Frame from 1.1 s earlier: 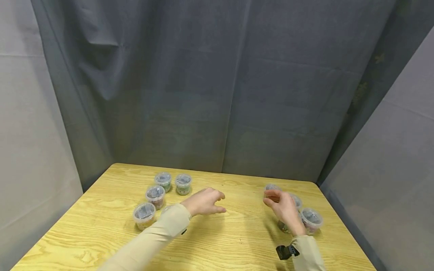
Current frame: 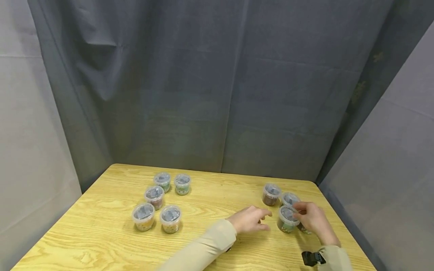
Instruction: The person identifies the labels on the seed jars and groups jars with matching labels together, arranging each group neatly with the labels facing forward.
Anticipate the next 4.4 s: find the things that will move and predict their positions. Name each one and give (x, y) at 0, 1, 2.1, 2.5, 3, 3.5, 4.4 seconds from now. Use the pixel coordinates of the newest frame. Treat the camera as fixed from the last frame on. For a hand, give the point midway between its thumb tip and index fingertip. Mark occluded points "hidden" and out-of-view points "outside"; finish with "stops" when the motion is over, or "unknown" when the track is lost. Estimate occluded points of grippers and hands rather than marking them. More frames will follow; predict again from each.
seed jar with green label: (288, 219) (271, 220) (246, 200) (239, 194) (232, 192) (230, 194) (219, 191)
left hand: (276, 219) (271, 218) (248, 194) (242, 188) (240, 189) (238, 188) (228, 185)
right hand: (297, 208) (280, 211) (259, 197) (251, 192) (245, 190) (243, 192) (233, 189)

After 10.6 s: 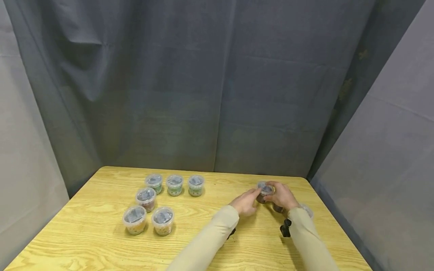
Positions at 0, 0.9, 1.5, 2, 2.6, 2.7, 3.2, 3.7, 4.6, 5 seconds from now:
seed jar with purple label: (265, 192) (250, 182) (240, 186) (238, 190) (232, 190) (231, 191) (230, 191) (228, 191) (223, 188) (225, 184)
left hand: (264, 195) (252, 182) (243, 184) (240, 188) (235, 190) (235, 190) (234, 191) (232, 191) (229, 188) (229, 186)
right hand: (270, 188) (261, 183) (253, 186) (251, 190) (245, 191) (244, 191) (245, 192) (242, 190) (237, 187) (239, 186)

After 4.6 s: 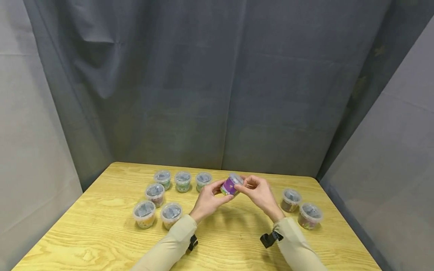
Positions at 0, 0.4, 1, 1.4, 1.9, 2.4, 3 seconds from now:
seed jar with purple label: (231, 185) (232, 182) (233, 181) (231, 181) (229, 180) (227, 179) (216, 183)
left hand: (236, 186) (237, 184) (237, 183) (236, 183) (234, 182) (230, 179) (220, 176)
right hand: (245, 185) (247, 184) (246, 182) (244, 181) (242, 179) (241, 178) (228, 181)

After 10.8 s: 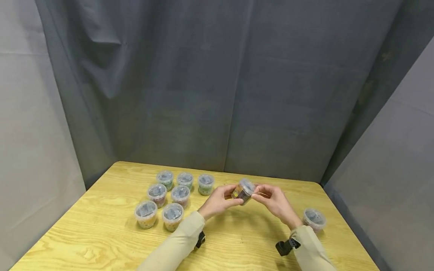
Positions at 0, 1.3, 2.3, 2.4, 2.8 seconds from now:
seed jar with orange label: (245, 191) (235, 186) (229, 186) (228, 187) (222, 192)
left hand: (248, 191) (243, 187) (235, 186) (234, 187) (227, 183)
right hand: (258, 193) (250, 185) (242, 182) (240, 183) (233, 188)

